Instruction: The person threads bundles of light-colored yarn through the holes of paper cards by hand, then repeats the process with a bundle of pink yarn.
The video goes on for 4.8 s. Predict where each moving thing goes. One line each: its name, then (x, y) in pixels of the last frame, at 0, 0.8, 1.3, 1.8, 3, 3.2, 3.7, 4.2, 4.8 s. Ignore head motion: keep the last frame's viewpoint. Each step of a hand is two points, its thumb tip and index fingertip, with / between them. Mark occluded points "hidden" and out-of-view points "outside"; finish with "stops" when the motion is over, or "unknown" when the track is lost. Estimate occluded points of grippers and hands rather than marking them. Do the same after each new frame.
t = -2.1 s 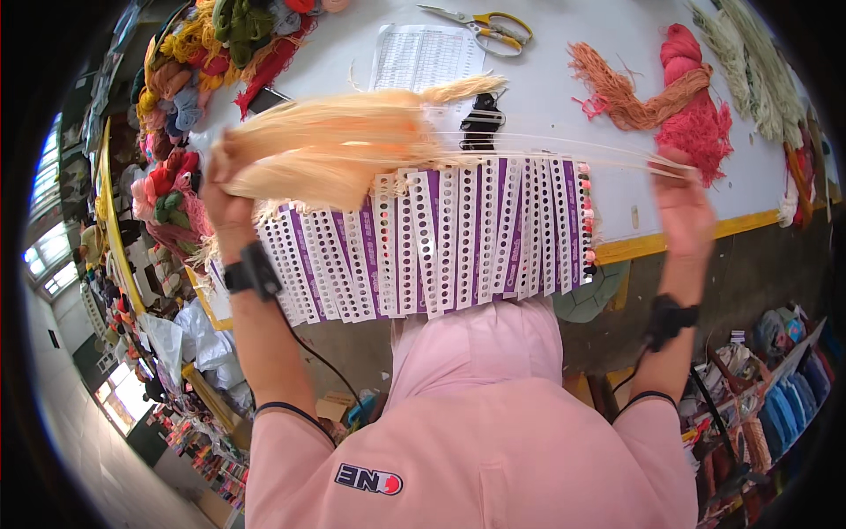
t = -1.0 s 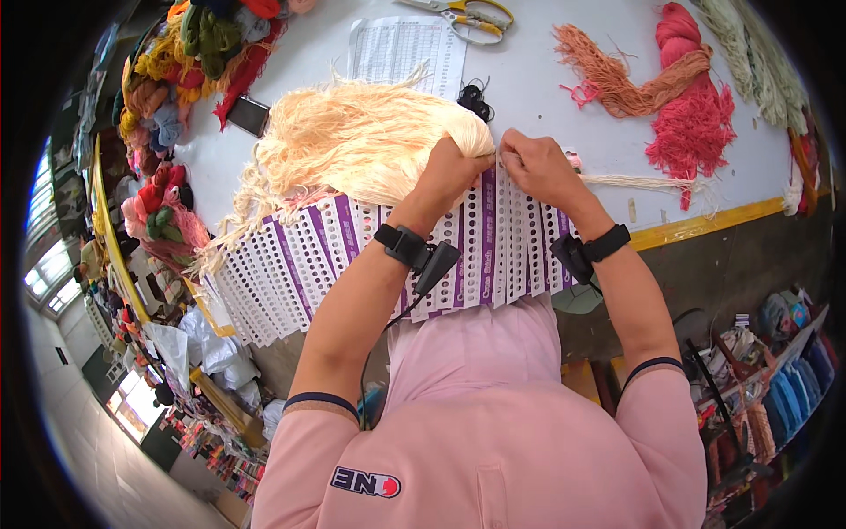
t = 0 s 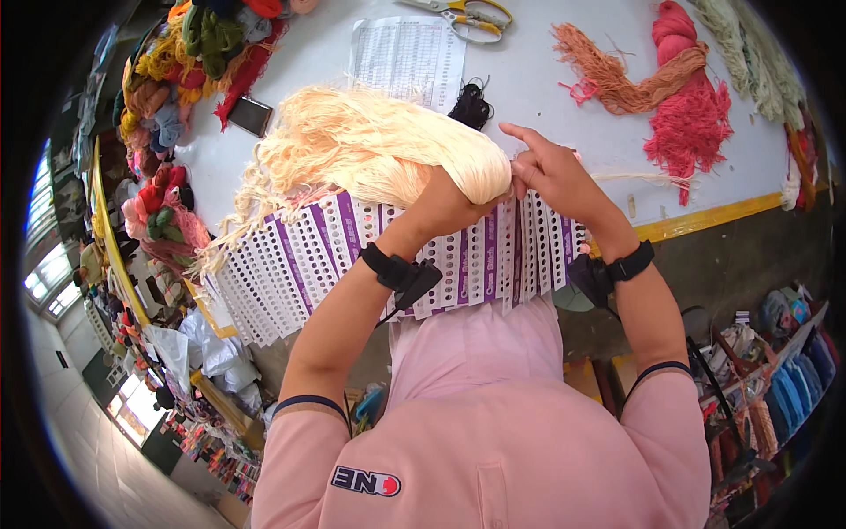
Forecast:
large cream yarn bundle: (386, 145) (309, 161) (352, 166) (349, 169) (328, 159) (292, 140) (390, 131) (392, 131) (385, 129)
thin bunch of cream strands: (615, 176) (442, 155) hidden hidden hidden hidden hidden hidden hidden
thin bunch of cream strands: hidden hidden (444, 171) (448, 180) (567, 141) (685, 178) (616, 171) (613, 168) (619, 174)
left hand: (509, 195)/(509, 180) (344, 155)/(379, 133) (420, 165)/(451, 148) (420, 167)/(454, 147) (249, 152)/(262, 141) (177, 151)/(188, 129) (505, 156)/(495, 162) (504, 164)/(504, 163) (498, 144)/(496, 148)
right hand: (517, 168)/(501, 152) (514, 184)/(511, 177) (463, 188)/(461, 195) (446, 202)/(444, 203) (675, 166)/(665, 158) (767, 221)/(767, 225) (527, 151)/(527, 157) (520, 151)/(522, 149) (530, 158)/(522, 154)

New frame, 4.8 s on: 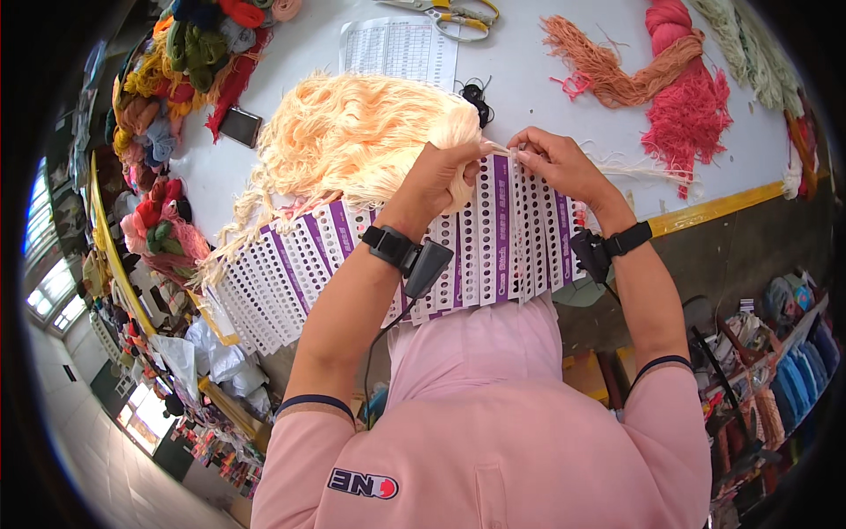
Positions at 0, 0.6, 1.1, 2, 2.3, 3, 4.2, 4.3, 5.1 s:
large cream yarn bundle: (370, 136) (368, 137) (372, 138) (254, 170) (348, 185) (344, 187) (294, 144) (298, 142) (396, 137)
thin bunch of cream strands: (615, 169) (614, 167) (613, 172) (400, 148) hidden hidden hidden hidden hidden
thin bunch of cream strands: hidden hidden hidden hidden hidden (437, 194) (661, 164) (692, 188) (624, 166)
left hand: (487, 145)/(486, 148) (482, 155)/(485, 157) (491, 171)/(493, 173) (221, 169)/(245, 144) (403, 171)/(442, 154) (404, 180)/(445, 164) (183, 173)/(198, 139) (174, 172)/(187, 138) (514, 152)/(513, 149)
right hand: (521, 157)/(513, 152) (521, 166)/(506, 136) (528, 173)/(511, 129) (519, 170)/(513, 159) (461, 196)/(458, 193) (444, 213)/(439, 214) (763, 228)/(762, 233) (784, 249)/(782, 256) (528, 152)/(531, 150)

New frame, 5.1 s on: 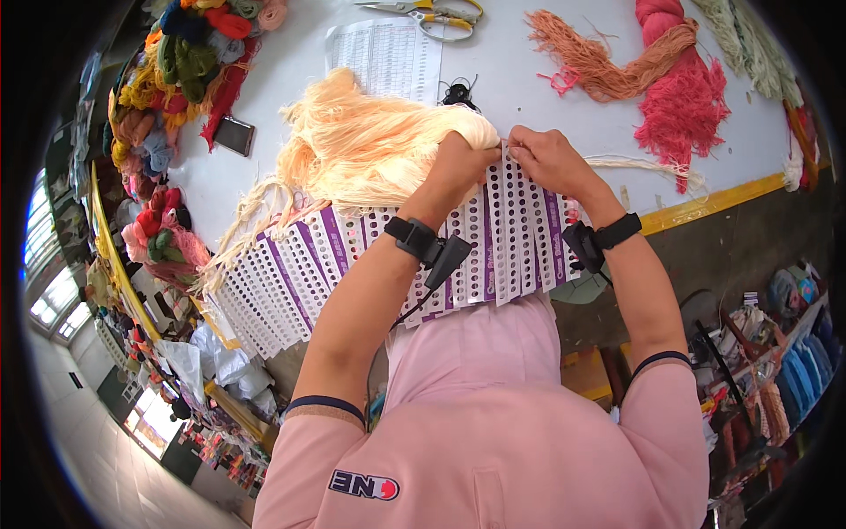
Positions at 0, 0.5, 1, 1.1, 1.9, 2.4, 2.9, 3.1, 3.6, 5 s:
large cream yarn bundle: (381, 143) (379, 143) (383, 146) (386, 148) (269, 194) (318, 202) (314, 206) (315, 205) (315, 205) (385, 145)
thin bunch of cream strands: (615, 161) (618, 164) (616, 171) (613, 173) (395, 163) hidden hidden hidden hidden hidden
thin bunch of cream strands: hidden hidden hidden hidden hidden (416, 205) (424, 203) (422, 206) (423, 204) (628, 157)
left hand: (501, 151)/(500, 149) (502, 153)/(501, 152) (495, 162)/(498, 162) (513, 195)/(512, 181) (235, 199)/(270, 169) (363, 204)/(407, 177) (363, 207)/(410, 180) (367, 207)/(416, 181) (397, 232)/(405, 178) (498, 151)/(499, 143)
right hand: (515, 151)/(518, 149) (527, 148)/(519, 150) (522, 160)/(513, 126) (523, 165)/(510, 126) (517, 186)/(511, 174) (423, 228)/(421, 233) (433, 223)/(429, 233) (413, 230)/(408, 229) (418, 240)/(414, 243) (531, 147)/(533, 150)

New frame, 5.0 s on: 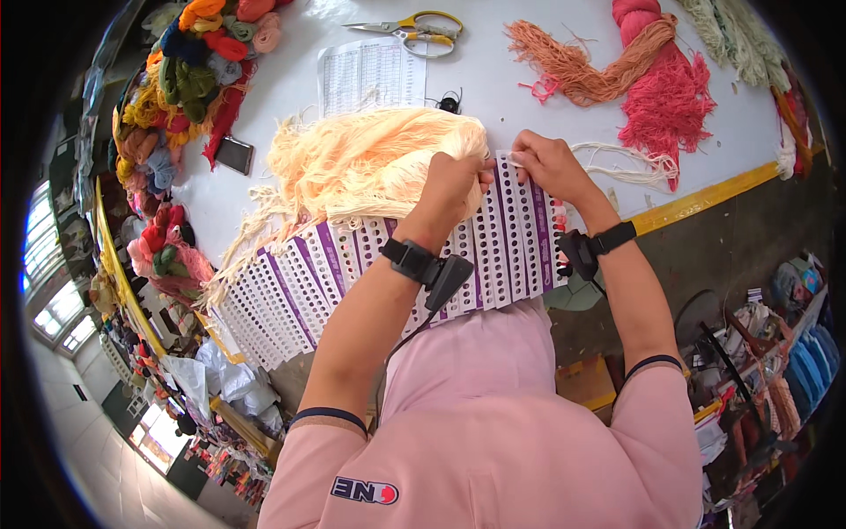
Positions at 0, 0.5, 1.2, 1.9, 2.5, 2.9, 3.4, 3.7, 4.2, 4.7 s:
large cream yarn bundle: (377, 159) (383, 157) (391, 159) (268, 180) (310, 214) (302, 225) (302, 235) (302, 233) (314, 224) (262, 201)
thin bunch of cream strands: (615, 159) (611, 160) (612, 169) (422, 161) hidden hidden hidden hidden hidden hidden
thin bunch of cream strands: hidden hidden hidden hidden (417, 193) (409, 208) (419, 219) (419, 221) (434, 223) (688, 188)
left hand: (485, 160)/(486, 153) (499, 162)/(500, 161) (509, 172)/(513, 172) (166, 216)/(177, 194) (362, 209)/(403, 182) (348, 222)/(392, 193) (348, 235)/(392, 200) (359, 246)/(387, 202) (384, 250)/(390, 220) (177, 218)/(180, 190)
right hand: (517, 154)/(519, 157) (517, 150)/(514, 147) (525, 162)/(510, 135) (526, 155)/(521, 150) (415, 232)/(414, 234) (406, 252)/(404, 255) (394, 266)/(396, 264) (408, 259)/(409, 266) (446, 248)/(445, 256) (781, 230)/(780, 231)

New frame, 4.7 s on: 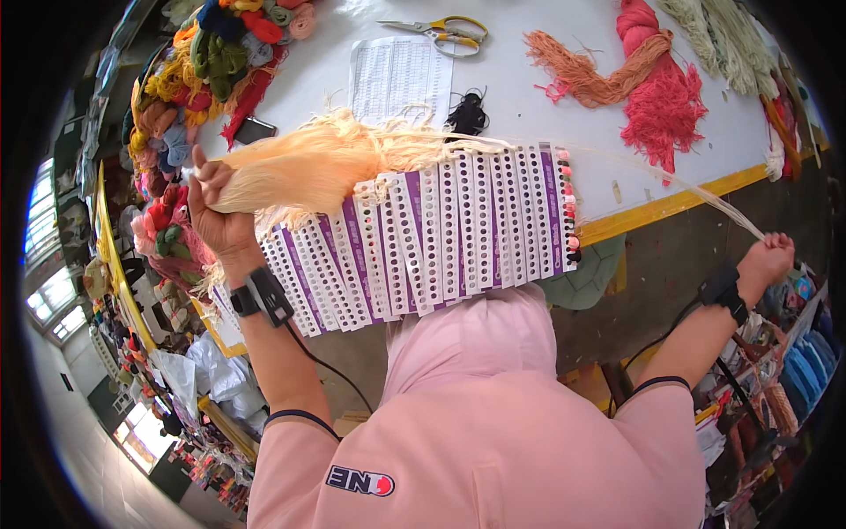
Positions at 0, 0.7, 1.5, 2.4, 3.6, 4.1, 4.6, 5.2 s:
large cream yarn bundle: (291, 169) (396, 152) (396, 147) (400, 147) (117, 250) (152, 470) (207, 457) (184, 399)
thin bunch of cream strands: (681, 183) (624, 172) (612, 169) (610, 170) (468, 144) hidden hidden hidden
left hand: (202, 175)/(210, 149) (514, 151)/(517, 151) (507, 150)/(506, 151) (508, 150)/(507, 150) unknown
right hand: (768, 212)/(767, 213) (531, 149)/(531, 151) (533, 159)/(533, 149) (531, 161)/(534, 150) (529, 165)/(529, 158) (142, 421)/(105, 413) (218, 457)/(224, 452) (178, 401)/(174, 392)

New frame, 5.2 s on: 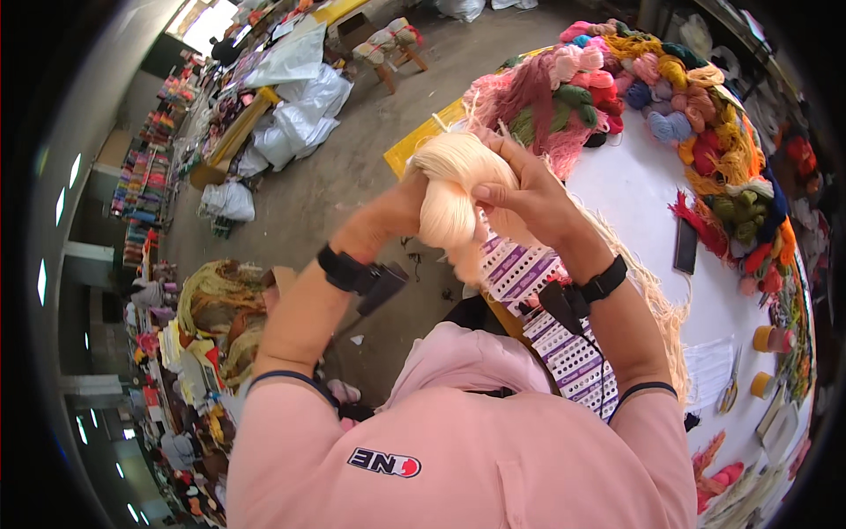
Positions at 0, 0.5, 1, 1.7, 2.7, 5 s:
large cream yarn bundle: (460, 192) (510, 169) (436, 39) (546, 49) hidden hidden
salmon-pink yarn bundle: (705, 459) (705, 459) (705, 459) (705, 459) (707, 455) (644, 314)
left hand: (469, 231)/(479, 179) (498, 153)/(514, 134) outside (547, 66)/(542, 58) (582, 168)/(582, 146) (648, 293)/(648, 296)
right hand: (472, 191)/(468, 165) (524, 130)/(526, 140) (499, 166)/(507, 153) (537, 255)/(545, 254) (691, 442)/(697, 454) (666, 313)/(661, 299)

